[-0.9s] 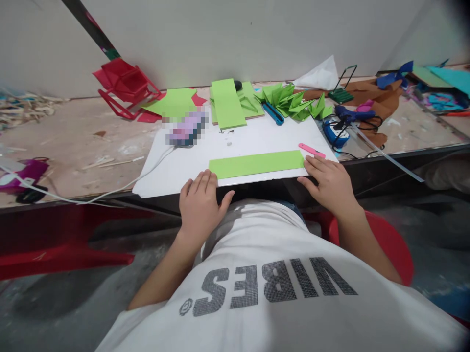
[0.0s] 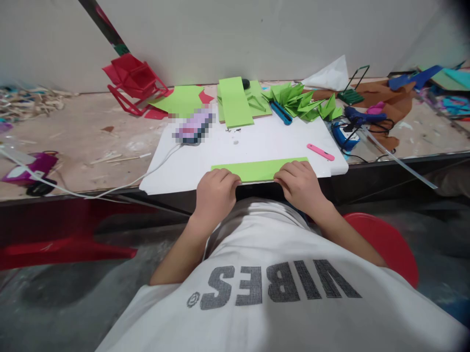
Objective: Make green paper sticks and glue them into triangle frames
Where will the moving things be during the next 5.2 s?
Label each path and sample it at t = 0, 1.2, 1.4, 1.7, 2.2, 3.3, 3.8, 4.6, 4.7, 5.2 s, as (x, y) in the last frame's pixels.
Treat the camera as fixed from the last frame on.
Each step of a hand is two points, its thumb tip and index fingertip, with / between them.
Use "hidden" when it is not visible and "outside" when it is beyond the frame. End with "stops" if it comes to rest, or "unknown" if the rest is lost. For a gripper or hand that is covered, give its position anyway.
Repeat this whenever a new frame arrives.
left hand: (235, 178)/(238, 184) (256, 191)/(256, 175) (248, 190)/(247, 175) (237, 193)/(236, 174) (235, 189)/(237, 179) (234, 178)/(242, 181) (247, 183)/(251, 181) (264, 192)/(260, 174) (265, 192)/(263, 173) (269, 193)/(270, 172)
right hand: (277, 176)/(276, 181) (279, 186)/(275, 169) (289, 185)/(287, 168) (296, 183)/(294, 169) (296, 178)/(292, 173) (279, 175)/(271, 180) (281, 179)/(265, 175) (270, 186)/(264, 172) stops

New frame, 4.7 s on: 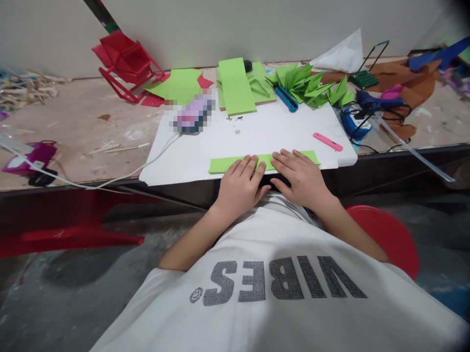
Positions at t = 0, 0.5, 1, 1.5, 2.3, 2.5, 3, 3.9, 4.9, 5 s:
left hand: (268, 184)/(265, 164) (271, 185)/(273, 163) (270, 187)/(275, 162) (271, 186)/(275, 163) (244, 184)/(250, 169) (236, 185)/(238, 168) (217, 179)/(219, 176) (223, 171)/(236, 172) (238, 172)/(242, 169) (246, 175)/(246, 167)
right hand: (272, 177)/(267, 162) (275, 176)/(269, 160) (280, 176)/(274, 158) (289, 178)/(284, 159) (292, 176)/(286, 160) (292, 175)/(287, 160) (294, 173)/(284, 166) (289, 173)/(272, 166) (296, 166)/(277, 164) (296, 165)/(277, 164)

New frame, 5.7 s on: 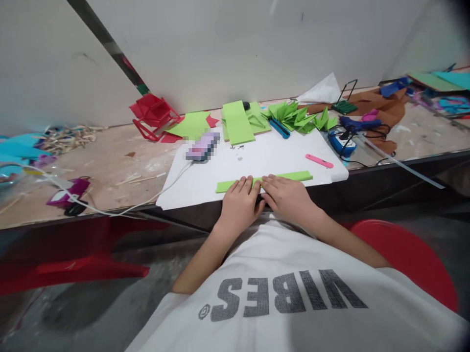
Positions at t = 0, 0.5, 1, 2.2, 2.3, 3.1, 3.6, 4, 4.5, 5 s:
left hand: (261, 198)/(258, 181) (261, 199)/(258, 181) (263, 198)/(258, 181) (228, 202)/(226, 188) (226, 202)/(224, 189) (254, 202)/(252, 184) (248, 193)/(251, 192) (236, 191)/(248, 191) (229, 191)/(241, 187) (244, 196)/(241, 190)
right hand: (265, 192)/(260, 182) (265, 189)/(262, 183) (267, 190)/(265, 183) (292, 187)/(294, 176) (291, 188)/(294, 176) (268, 195)/(267, 183) (272, 190)/(268, 188) (288, 184)/(287, 188) (309, 185)/(293, 183) (306, 188)/(292, 181)

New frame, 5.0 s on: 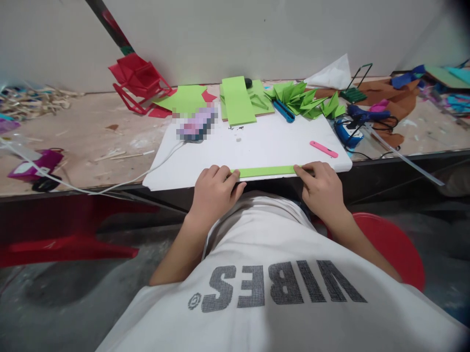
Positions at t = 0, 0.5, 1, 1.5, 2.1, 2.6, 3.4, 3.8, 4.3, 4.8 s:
green paper strip: (265, 172) (264, 175) (259, 175) (259, 173) (263, 171) (274, 179) (286, 187) (294, 186) (264, 172) (247, 128)
left hand: (242, 182)/(238, 175) (227, 180)/(226, 183) (219, 178)/(222, 185) (215, 176)/(224, 180) (225, 175)/(237, 173) (251, 183)/(252, 188) (234, 217)/(236, 230) (271, 202)/(276, 193) (286, 157)/(266, 162) (253, 115)/(244, 119)
right hand: (308, 177)/(294, 169) (317, 178)/(304, 173) (303, 178)/(291, 176) (307, 179)/(290, 176) (302, 171)/(289, 172) (300, 177)/(291, 176) (318, 177)/(317, 174) (310, 180)/(311, 179) (280, 160)/(277, 154) (241, 83)/(260, 95)

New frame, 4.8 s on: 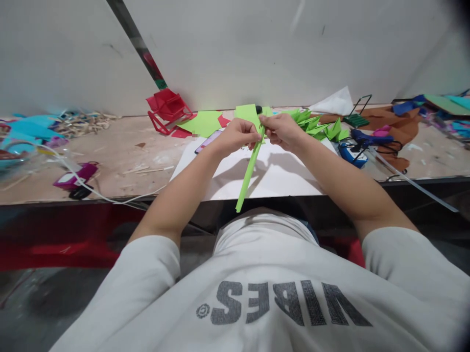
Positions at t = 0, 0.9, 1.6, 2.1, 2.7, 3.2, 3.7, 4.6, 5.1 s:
green paper strip: (256, 150) (252, 153) (249, 154) (249, 155) (249, 156) (248, 155) (253, 154) stops
right hand: (253, 113)/(269, 123) (253, 128)/(262, 135) (258, 127)/(264, 134) (259, 129)/(265, 136) (258, 126)/(266, 136) (258, 129)/(264, 136) (255, 132)/(264, 137) (257, 130)/(264, 137) (256, 129)/(264, 136)

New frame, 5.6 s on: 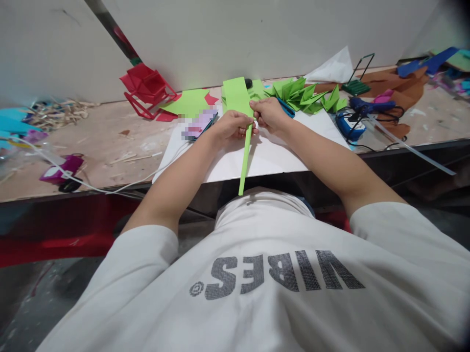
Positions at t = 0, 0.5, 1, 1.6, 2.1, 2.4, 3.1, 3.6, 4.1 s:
green paper strip: (249, 133) (251, 130) (252, 131) (251, 127) (253, 123) (254, 119) (261, 110) (273, 97) (270, 101)
left hand: (255, 121)/(249, 123) (255, 118)/(253, 122) (257, 125)/(254, 127) (257, 124)/(252, 127) (257, 124)/(254, 126) (257, 123)/(253, 125) (258, 126)/(255, 129) (258, 127)/(255, 130) (246, 104)/(241, 115)
right hand: (245, 100)/(257, 108) (243, 105)/(255, 112) (249, 98)/(261, 105) (245, 105)/(258, 110) (249, 99)/(261, 105) (251, 99)/(260, 105) (256, 95)/(267, 99) (276, 83)/(280, 89) (273, 88)/(277, 94)

